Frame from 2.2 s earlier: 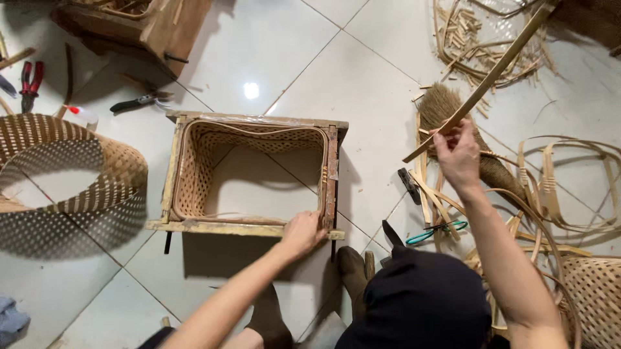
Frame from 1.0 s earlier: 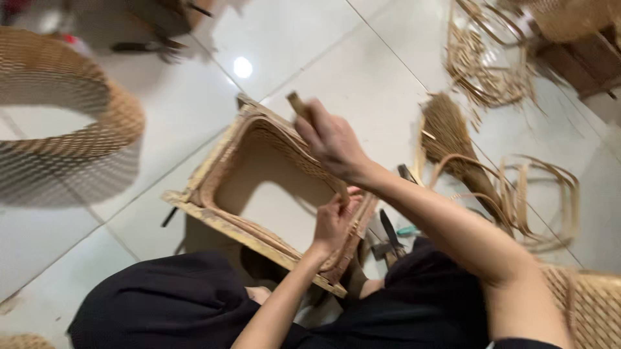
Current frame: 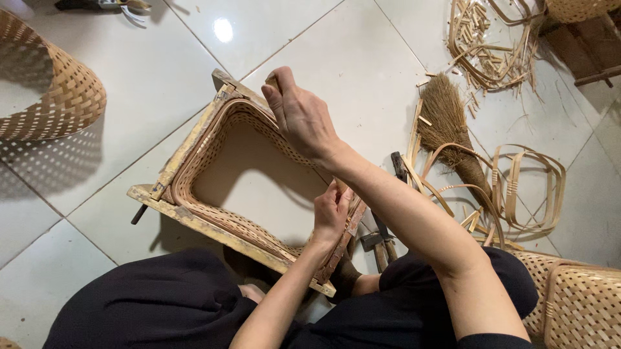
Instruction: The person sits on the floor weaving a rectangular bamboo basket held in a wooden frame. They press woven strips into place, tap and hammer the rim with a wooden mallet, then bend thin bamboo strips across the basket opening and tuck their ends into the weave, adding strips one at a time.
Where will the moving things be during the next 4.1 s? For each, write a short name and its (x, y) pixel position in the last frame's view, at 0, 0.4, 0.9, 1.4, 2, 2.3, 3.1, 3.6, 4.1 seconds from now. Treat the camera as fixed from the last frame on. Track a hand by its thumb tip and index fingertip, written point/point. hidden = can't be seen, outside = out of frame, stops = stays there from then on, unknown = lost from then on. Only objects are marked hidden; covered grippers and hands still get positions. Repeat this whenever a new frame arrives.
wooden frame with woven basket: (254, 182) (252, 189) (262, 183) (262, 186) (252, 197) (245, 202) (272, 188) (266, 182) (268, 180)
long bamboo strip: (305, 136) (291, 145) (228, 133) (277, 131) (284, 167) stops
long bamboo strip: hidden hidden hidden hidden (412, 168) (416, 146) (280, 136) (278, 174) (271, 174)
left hand: (349, 187)/(348, 188) (336, 183)/(339, 186) (320, 175)/(320, 169) (326, 163)/(317, 167) (327, 253)/(321, 239) (312, 260)/(309, 246) (337, 210)/(331, 189) (324, 220)/(324, 213) (323, 213)/(321, 208)
right hand: (268, 86)/(276, 86) (254, 102)/(255, 96) (231, 113)/(235, 112) (251, 134)/(246, 112) (419, 133)/(420, 126) (401, 150)/(412, 138) (282, 149)/(285, 139) (239, 145)/(249, 136) (233, 141)/(234, 136)

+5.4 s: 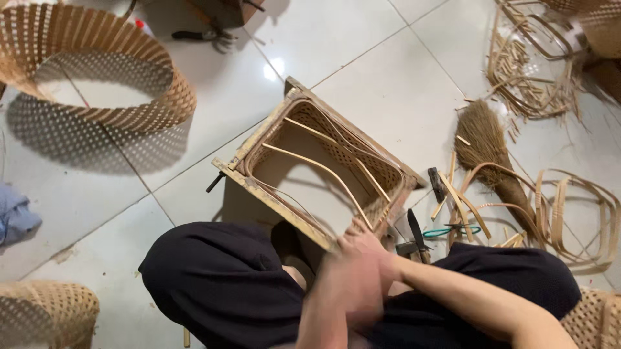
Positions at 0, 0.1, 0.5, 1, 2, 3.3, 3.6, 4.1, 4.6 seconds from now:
wooden frame with woven basket: (318, 170) (318, 159) (325, 138) (318, 146) (312, 157) (341, 173) (342, 172) (319, 184) (322, 180)
left hand: (378, 279)/(399, 245) (388, 346)/(431, 321) outside (309, 188)/(312, 182) (320, 202)/(314, 197) (334, 241)/(334, 208) (334, 240)/(326, 222) (330, 250)/(335, 215) (342, 250)/(347, 218)
right hand: (332, 254)/(338, 238) (351, 248)/(350, 234) (374, 188)/(371, 170) (366, 201)/(370, 204) (374, 217)/(379, 218) (352, 200)/(351, 197) (266, 206)/(275, 202) (433, 153)/(431, 148) (448, 188)/(449, 182)

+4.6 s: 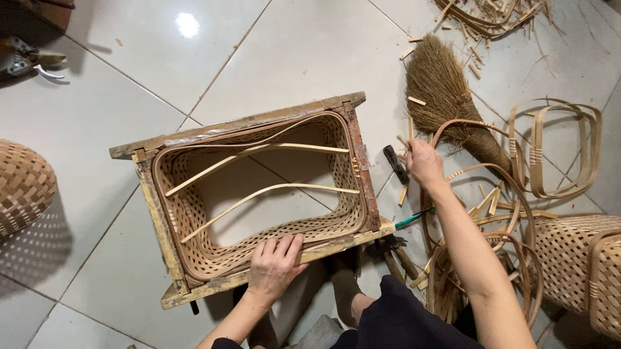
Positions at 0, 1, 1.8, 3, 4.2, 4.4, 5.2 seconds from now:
short pale bamboo strip: (411, 151) (402, 185) stops
black-bladed knife: hidden (415, 208) (349, 239) (346, 239) (342, 248) stops
left hand: (304, 268)/(298, 234) (309, 248)/(306, 237) (312, 246)/(309, 233) (311, 246)/(306, 234) (320, 264)/(302, 231) (309, 266)/(304, 230) (307, 266)/(304, 235)
right hand: (407, 148)/(406, 141) (405, 214)/(404, 210) (351, 243)/(337, 231) (348, 245)/(335, 233) (351, 259)/(335, 232) stops

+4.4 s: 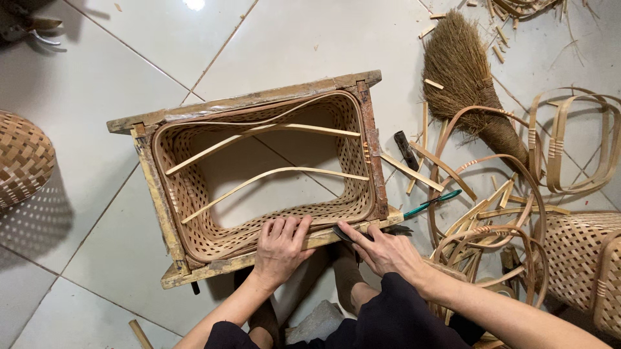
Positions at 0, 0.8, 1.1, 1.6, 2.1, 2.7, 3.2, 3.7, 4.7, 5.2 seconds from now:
short pale bamboo strip: (412, 173) (412, 173) (412, 173) (412, 173) (413, 174) (421, 113) (336, 173) (335, 175) (334, 167) (336, 178)
black-bladed knife: (347, 237) (349, 237) (350, 238) (431, 205) hidden hidden hidden hidden hidden hidden
left hand: (312, 252)/(308, 216) (310, 252)/(308, 221) (309, 254)/(309, 227) (310, 256)/(310, 229) (309, 255)/(308, 229) (314, 252)/(308, 233) (315, 245)/(307, 235) (313, 250)/(307, 238) (284, 112)/(283, 105) (285, 155)/(284, 136)
right hand: (355, 249)/(341, 222) (357, 249)/(342, 223) (360, 250)/(337, 224) (420, 207)/(422, 194) (382, 157)/(376, 136) (423, 69)/(410, 66) (333, 101)/(325, 102) (323, 108)/(317, 121) (307, 116)/(316, 123) (314, 138)/(318, 123)

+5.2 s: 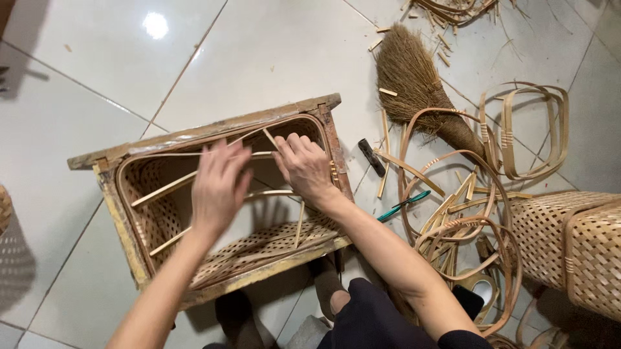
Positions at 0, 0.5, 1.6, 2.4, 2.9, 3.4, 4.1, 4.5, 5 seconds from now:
wooden frame with woven basket: (225, 199) (244, 199) (247, 194) (242, 191) (242, 191) (244, 192) (244, 191) (243, 191) (249, 186)
short pale bamboo strip: (300, 188) (293, 175) stops
short tan bamboo strip: (412, 172) (414, 173) (265, 195) (269, 188) (266, 189) (261, 186) stops
left hand: (250, 172)/(247, 154) (261, 281)/(249, 250) (263, 279)/(252, 254) (227, 135)/(223, 125) (227, 135)/(223, 127) (197, 149)/(189, 138) (195, 140)/(188, 138) (188, 140)/(185, 135) (242, 278)/(227, 249)
right hand: (277, 153)/(280, 138) (381, 150)/(373, 141) (258, 137)/(254, 141) (249, 138)/(254, 140) (246, 150)/(255, 142) (213, 146)/(198, 110) (204, 136)/(191, 108) (212, 142)/(196, 111) (254, 271)/(234, 247)

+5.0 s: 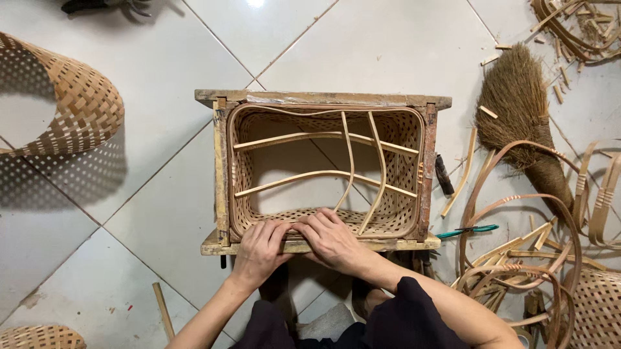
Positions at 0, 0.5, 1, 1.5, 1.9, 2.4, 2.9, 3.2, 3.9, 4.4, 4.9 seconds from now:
wooden frame with woven basket: (324, 172) (325, 171) (305, 189) (321, 188) (331, 184) (335, 181) (324, 187) (322, 187) (318, 190) (317, 184) (318, 184)
short yellowish bamboo strip: (467, 172) (467, 172) (467, 172) (492, 138) (355, 181) (340, 184) (335, 189) (332, 193) (334, 195) (330, 193) (328, 193)
left hand: (291, 256)/(288, 225) (293, 251)/(288, 230) (295, 274)/(287, 249) (311, 274)/(307, 249) (323, 268)/(311, 248) (328, 266)/(314, 246) (322, 207)/(305, 183) (296, 141)/(295, 129) (296, 145)/(294, 132) (292, 137)/(291, 130) (294, 134)/(293, 128)
right hand: (305, 254)/(294, 225) (310, 253)/(297, 230) (441, 154)/(453, 140) (491, 122)/(495, 112) (355, 119)/(344, 123) (338, 126)/(331, 130) (318, 138)/(321, 143) (311, 143)/(320, 145) (322, 154)/(325, 148) (312, 152)/(315, 148) (311, 154)/(313, 150)

